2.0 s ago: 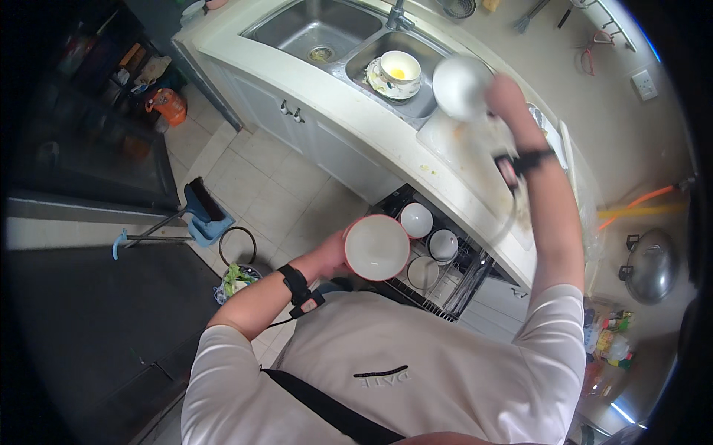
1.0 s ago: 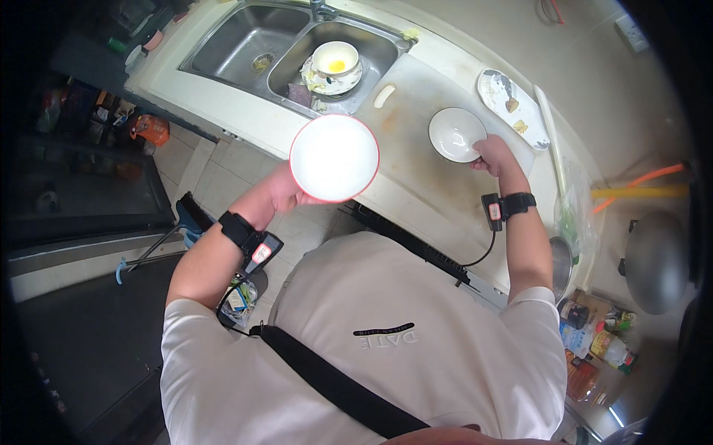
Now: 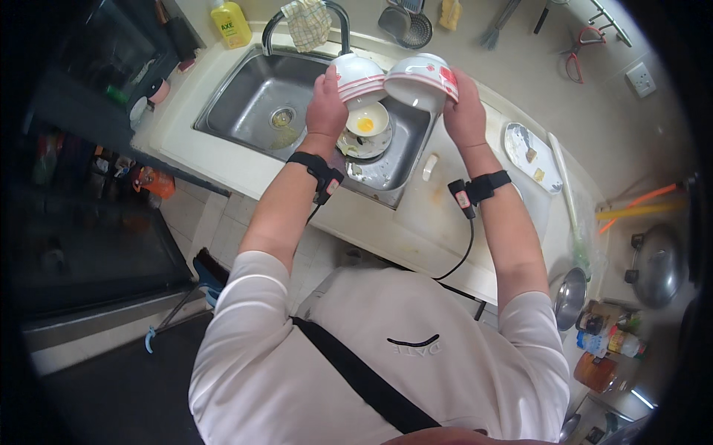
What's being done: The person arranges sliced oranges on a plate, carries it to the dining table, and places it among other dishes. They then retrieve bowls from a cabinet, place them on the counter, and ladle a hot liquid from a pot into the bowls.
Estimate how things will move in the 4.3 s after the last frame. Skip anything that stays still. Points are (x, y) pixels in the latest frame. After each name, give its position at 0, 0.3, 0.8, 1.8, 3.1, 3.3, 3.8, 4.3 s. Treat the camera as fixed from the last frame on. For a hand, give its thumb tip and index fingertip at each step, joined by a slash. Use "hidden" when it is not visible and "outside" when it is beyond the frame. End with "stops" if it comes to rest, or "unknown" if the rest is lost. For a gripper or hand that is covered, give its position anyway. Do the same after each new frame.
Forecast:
white bowl with dark rim and leaf pattern: (499, 198) (499, 198) (499, 198) (499, 198) (499, 198) (499, 198) (498, 194) (481, 73)
white bowl with red rim: (421, 82) (425, 70) (432, 63) (527, 165) (453, 177) (454, 175) (434, 159) (379, 59)
white bowl with red rim: (360, 87) (349, 67) (341, 46) (400, 109) (447, 184) (449, 182) (436, 163) (377, 47)
white bowl with red rim: (356, 76) (348, 54) (338, 35) (408, 110) (446, 188) (449, 185) (442, 166) (375, 33)
left hand: (338, 96)/(333, 69) (331, 71)/(331, 47) (329, 52)/(311, 25) (382, 119)/(387, 108) (432, 161)/(437, 177) (436, 171)/(438, 175) (418, 167)/(423, 148) (356, 62)/(330, 27)
right hand: (449, 96)/(448, 71) (456, 82)/(453, 56) (462, 84)/(462, 57) (534, 182)/(533, 175) (474, 190)/(465, 183) (471, 184)/(463, 180) (500, 206)/(496, 210) (504, 98)/(516, 73)

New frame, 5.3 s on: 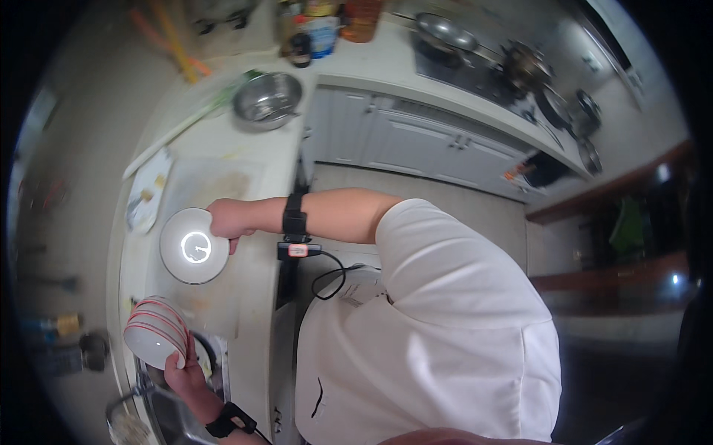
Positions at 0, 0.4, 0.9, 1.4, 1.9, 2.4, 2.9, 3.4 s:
white bowl with dark rim and leaf pattern: (194, 246) (435, 147) (539, 140) (528, 112) (518, 102) (515, 100) (516, 101) (524, 90)
white bowl with red rim: (162, 323) (325, 172) (472, 118) (487, 99) (472, 75) (473, 73) (478, 68) (456, 85)
white bowl with red rim: (158, 329) (360, 158) (503, 114) (510, 91) (494, 72) stops
white bowl with red rim: (153, 336) (351, 161) (504, 117) (510, 93) (495, 75) (492, 72) stops
left hand: (177, 355)/(165, 335) (354, 181)/(340, 163) (496, 119)/(490, 117) (505, 93)/(500, 94) (490, 74)/(487, 75) (486, 70)/(487, 72) (492, 61)/(487, 57) (476, 72)/(471, 76)
right hand: (221, 235)/(210, 238) (452, 155)/(441, 150) (545, 151)/(540, 148) (536, 119)/(530, 119) (524, 109)/(519, 109) (522, 106)/(517, 106) (522, 106)/(517, 106) (528, 97)/(529, 100)

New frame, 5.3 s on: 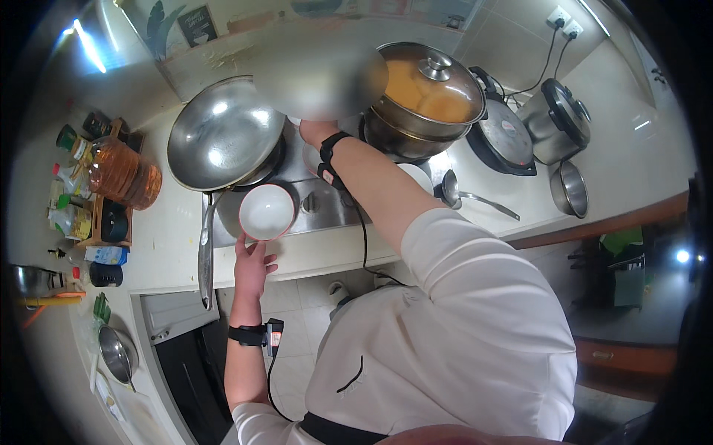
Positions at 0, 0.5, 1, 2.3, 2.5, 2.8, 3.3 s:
steel steamer tier with glass lid: (429, 90) (429, 90) (429, 90) (432, 78) (441, 83) (423, 65) (231, 106)
left hand: (263, 238)/(248, 232) (260, 245)/(246, 236) (314, 141)/(313, 140) (362, 51)/(350, 67) (377, 59)/(355, 72) (322, 46)/(314, 65) (145, 118)/(151, 140)
right hand: (303, 112)/(305, 103) (384, 91)/(397, 87) (482, 72)/(493, 85) (499, 60)/(504, 75) (505, 64)/(506, 76) (501, 41)/(502, 54) (310, 53)/(316, 61)

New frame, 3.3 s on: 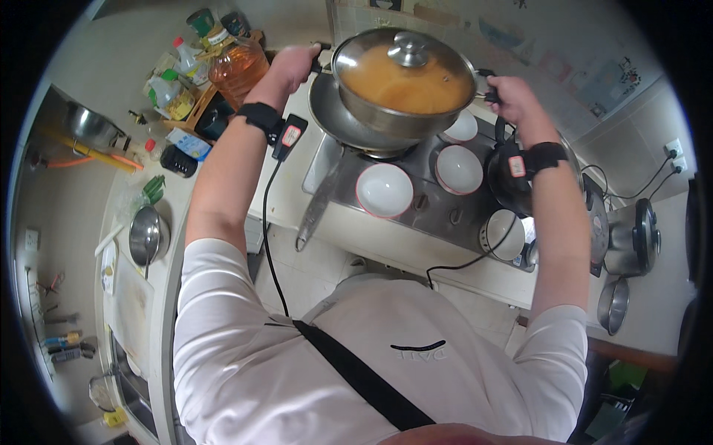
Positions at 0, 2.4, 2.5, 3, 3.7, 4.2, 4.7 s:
steel steamer tier with glass lid: (403, 81) (392, 103) stops
steel ladle: hidden (596, 234) (598, 217) (559, 191) (574, 199) (552, 180) (573, 176)
left hand: (319, 45)/(314, 67) (490, 239)/(485, 222) (488, 238)/(484, 223) (483, 249)/(476, 230) (478, 239)/(471, 220) (473, 230)/(467, 216) (477, 230)/(472, 215)
right hand: (487, 77)/(487, 85) (601, 294)/(601, 293) (610, 274)/(608, 271) (591, 213)/(586, 216) (605, 218)/(604, 220) (585, 202)/(578, 197) (604, 195)/(598, 192)

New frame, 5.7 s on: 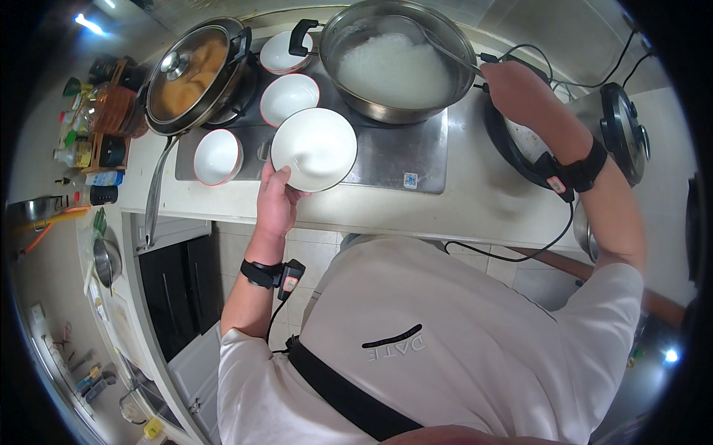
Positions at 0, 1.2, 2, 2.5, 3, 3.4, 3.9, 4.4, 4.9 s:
white bowl with dark rim and leaf pattern: (314, 150) (299, 88) (343, 35) (356, 35) (341, 35) (315, 40) (314, 38) (320, 38) (336, 36)
steel ladle: (440, 49) (451, 73) (497, 19) (464, 38) (499, 18) (452, 65) (425, 85) (472, 68) (503, 22)
left hand: (284, 166)/(290, 150) (262, 109)/(272, 101) (320, 38)/(303, 40) (325, 32)/(324, 36) (306, 39)/(307, 41) (281, 50)/(281, 49) (279, 51)/(279, 50) (289, 47)/(289, 46) (308, 37)/(307, 41)
right hand: (493, 80)/(488, 78) (520, 99)/(508, 108) (592, 64)/(588, 74) (561, 103)/(545, 101) (578, 88)/(566, 86) (492, 99)/(501, 108) (479, 105)/(466, 99) (541, 96)/(537, 103) (601, 67)/(585, 73)

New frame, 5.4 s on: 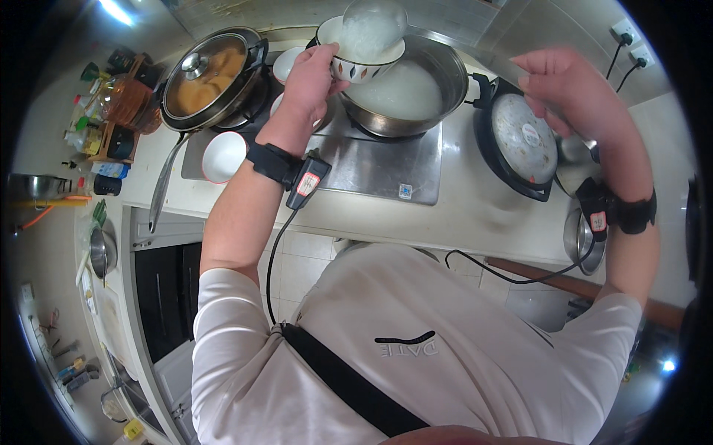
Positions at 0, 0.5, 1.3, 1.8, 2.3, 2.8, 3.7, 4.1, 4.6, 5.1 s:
white bowl with dark rim and leaf pattern: (360, 55) (354, 50) (370, 112) (460, 190) (480, 198) (481, 207) (477, 200) stops
white bowl with red rim: (285, 109) (285, 109) (285, 109) (285, 109) (285, 109) (285, 109) (290, 114) (286, 117) (296, 98) (326, 63)
steel ladle: (446, 42) (462, 29) (446, 93) (452, 91) (457, 97) (443, 95) (432, 78) (411, 94) (436, 90) (478, 63)
left hand: (334, 45)/(333, 50) (323, 51)/(327, 53) (324, 118)/(335, 108) (429, 190)/(433, 174) (459, 200)/(461, 189) (460, 207)/(458, 204) (281, 133)/(283, 127) (271, 132)/(281, 130) (266, 108)/(281, 110) (299, 66)/(309, 70)
right hand: (525, 79)/(508, 73) (547, 91)/(529, 84) (487, 111)/(484, 117) (495, 123)/(496, 118) (495, 117)/(495, 125) (497, 120)/(503, 132) (478, 103)/(475, 103) (456, 111)/(449, 113) (497, 110)/(486, 105) (552, 94)/(544, 93)

